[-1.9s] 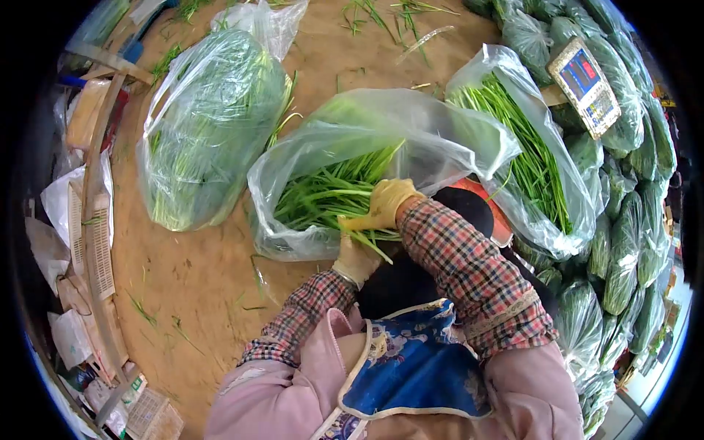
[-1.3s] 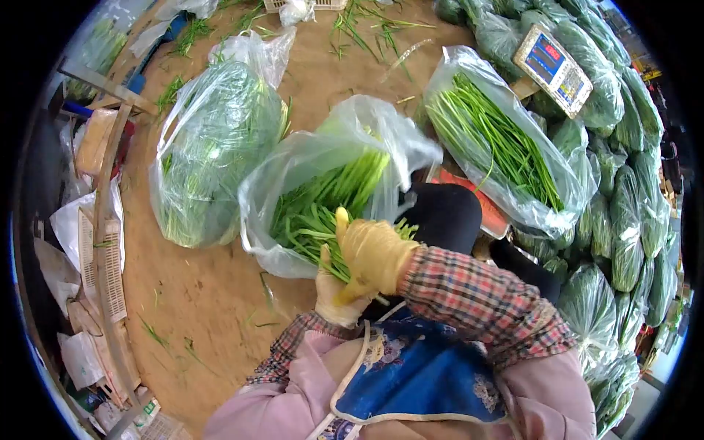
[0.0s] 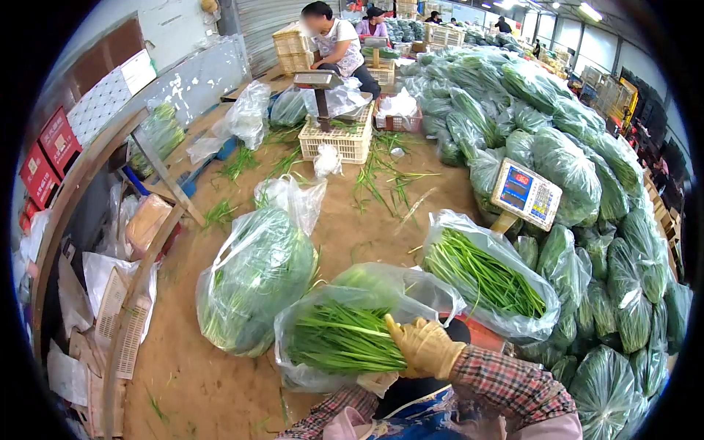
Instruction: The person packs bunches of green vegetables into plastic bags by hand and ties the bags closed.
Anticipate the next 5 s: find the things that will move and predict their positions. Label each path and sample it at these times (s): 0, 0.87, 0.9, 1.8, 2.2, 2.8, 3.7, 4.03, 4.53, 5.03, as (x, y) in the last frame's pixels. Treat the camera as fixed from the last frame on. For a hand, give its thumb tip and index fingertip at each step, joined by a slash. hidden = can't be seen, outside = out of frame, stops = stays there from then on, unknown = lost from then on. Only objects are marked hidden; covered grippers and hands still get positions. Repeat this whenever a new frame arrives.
clear plastic bag with some chives: (357, 316) (357, 316) (357, 316) (357, 316) (357, 316) (357, 316) (357, 311) (355, 291) (372, 290) (364, 307)
clear plastic bag of chives: (489, 275) (489, 275) (489, 275) (510, 277) (489, 274) (497, 278) stops
large bunch of chives: (350, 338) (404, 311) (407, 310) (429, 266) (491, 276) hidden hidden hidden hidden hidden
small bunch of chives: hidden hidden hidden hidden hidden hidden (367, 309) (350, 305) (355, 307) (346, 319)
left hand: (387, 342)/(400, 334) (423, 324)/(418, 300) (427, 317)/(420, 292) (436, 208)/(438, 207) (448, 216)/(442, 208) (428, 253)/(418, 222) (358, 304)/(355, 294) (377, 300)/(371, 283) (372, 299)/(370, 294) (354, 308)/(354, 301)
right hand: (404, 365)/(396, 314) (448, 368)/(458, 287) (452, 366)/(463, 286) (500, 288)/(508, 253) (528, 306)/(536, 285) (504, 364)/(512, 346) (408, 260)/(409, 257) (404, 255)/(407, 242) (420, 250)/(422, 240) (425, 262)/(427, 254)

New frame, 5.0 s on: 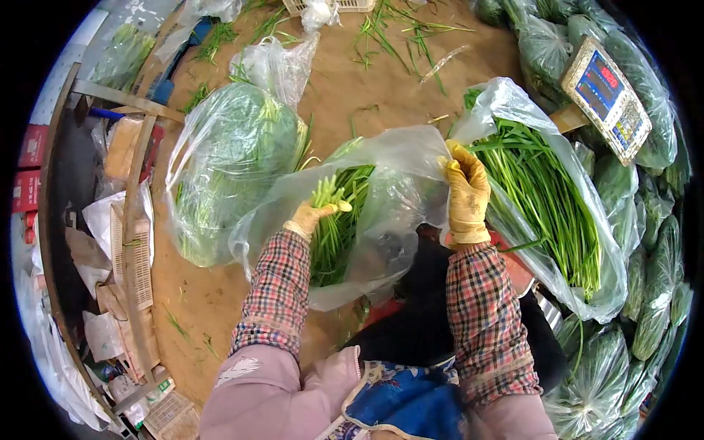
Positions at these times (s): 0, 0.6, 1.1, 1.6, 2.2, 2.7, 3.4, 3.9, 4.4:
clear plastic bag with some chives: (352, 214) (354, 236) (322, 248) stops
clear plastic bag of chives: (539, 198) (539, 198) (539, 198) (539, 198) (544, 197) (541, 195) (545, 201) (545, 201) (549, 218)
small bunch of chives: (330, 225) (283, 270) (345, 338) (545, 421) (344, 318) (557, 213) hidden hidden hidden
left hand: (341, 212)/(343, 198) (271, 231)/(275, 232) (394, 406)/(386, 398) outside (492, 107)/(479, 88) (488, 105)/(483, 85) (337, 201)/(346, 200) (515, 131)/(475, 59) (529, 138)/(551, 130)
right hand: (446, 161)/(451, 147) (462, 212)/(489, 189) (383, 316)/(384, 286) outside/(496, 423) (532, 351)/(574, 320) (574, 244)/(605, 218) (476, 337)/(484, 319) (495, 250)/(487, 243) (547, 219)/(554, 205)

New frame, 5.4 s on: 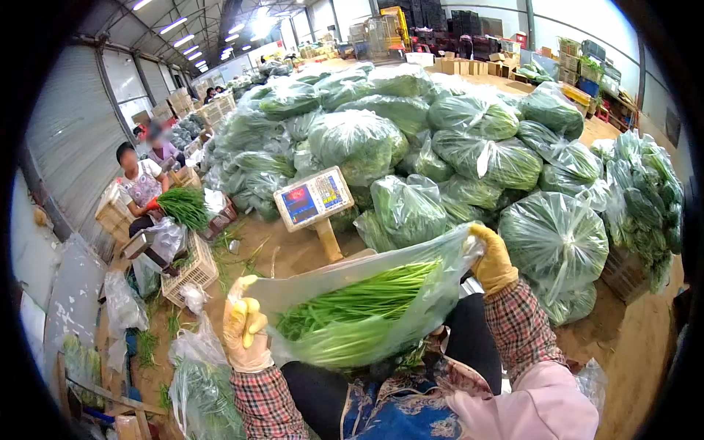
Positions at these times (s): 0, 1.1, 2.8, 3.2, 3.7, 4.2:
left hand: (235, 308)/(243, 279) (304, 265)/(317, 268) (364, 311)/(364, 301) (349, 313)/(346, 299) (352, 305)/(351, 301) (345, 323)/(337, 317)
right hand: (473, 233)/(470, 230) (393, 219)/(380, 198) (353, 297)/(349, 291) (360, 326)/(359, 323) (358, 313)/(348, 297) (374, 290)/(373, 289)

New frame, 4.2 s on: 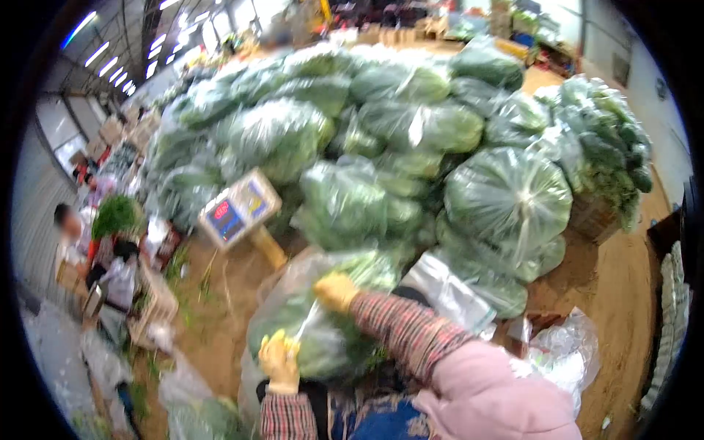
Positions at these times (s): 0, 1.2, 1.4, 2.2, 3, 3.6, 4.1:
clear plastic bag of chives: (321, 313) (338, 337) (329, 303) (363, 181) stops
stack of empty plastic bags: (449, 295) (449, 295) (449, 295) (449, 295) (443, 301) (437, 294) (459, 268)
left hand: (296, 342)/(287, 336) (248, 340)/(267, 334) (228, 274)/(250, 272) (339, 369)/(343, 370) (352, 390)/(349, 389) (358, 385)/(356, 386) (356, 384)/(354, 384)
right hand: (320, 296)/(319, 295) (387, 253)/(379, 269) (418, 218)/(398, 235) (473, 334)/(476, 334) (475, 319)/(481, 311) (460, 301)/(464, 293) (479, 275)/(482, 274)

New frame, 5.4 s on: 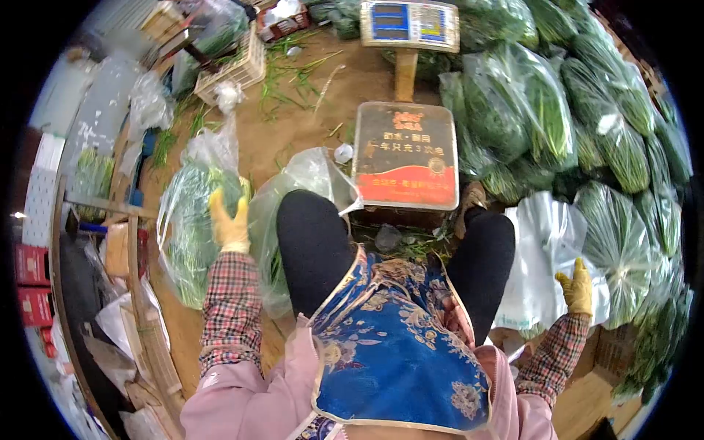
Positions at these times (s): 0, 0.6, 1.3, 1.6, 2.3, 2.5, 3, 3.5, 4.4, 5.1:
clear plastic bag with some chives: (292, 209) (285, 217) (280, 73) (392, 143) (354, 94) (354, 94) (372, 134) (379, 123) (396, 141) (386, 156)
left hand: (250, 203)/(223, 195) (256, 288)/(258, 286) (64, 104)/(75, 76) (166, 83)/(167, 77) (454, 140)/(457, 122) (425, 178)/(425, 170) (285, 88)/(247, 73) (319, 134)/(313, 130) (397, 128)/(403, 100) (421, 216)/(417, 203)
right hand: (567, 264)/(577, 248) (323, 200)/(322, 192) unknown

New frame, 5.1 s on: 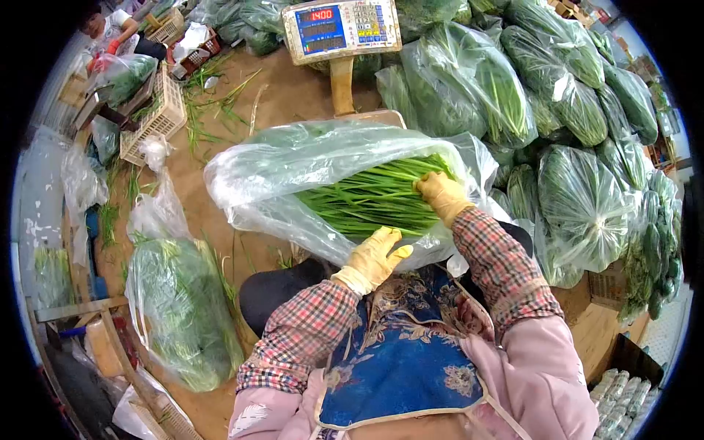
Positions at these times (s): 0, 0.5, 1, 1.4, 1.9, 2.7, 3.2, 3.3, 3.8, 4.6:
clear plastic bag with some chives: (352, 192) (359, 185) (350, 183) (337, 159) (352, 166) stops
large knotted bag of chives: (185, 311) (185, 311) (185, 311) (185, 311) (180, 305) (235, 302) (233, 302) (228, 305) (218, 334) (214, 325)
left hand: (409, 250)/(398, 233) (404, 207)/(412, 171) (310, 215)/(297, 186) (171, 336)/(150, 347) (179, 325)/(185, 326) (246, 353)/(251, 355) (233, 344)/(227, 343) (236, 346)/(226, 342) (218, 360)/(217, 361) (225, 360)/(205, 349)
right hand: (426, 189)/(421, 184) (414, 220)/(414, 217) (385, 242)/(363, 214) (378, 218)/(361, 184) (368, 267)/(352, 247) (409, 282)/(403, 271) (407, 289)/(398, 280) (385, 278)/(372, 268) (202, 375)/(166, 378) (252, 328)/(251, 323)

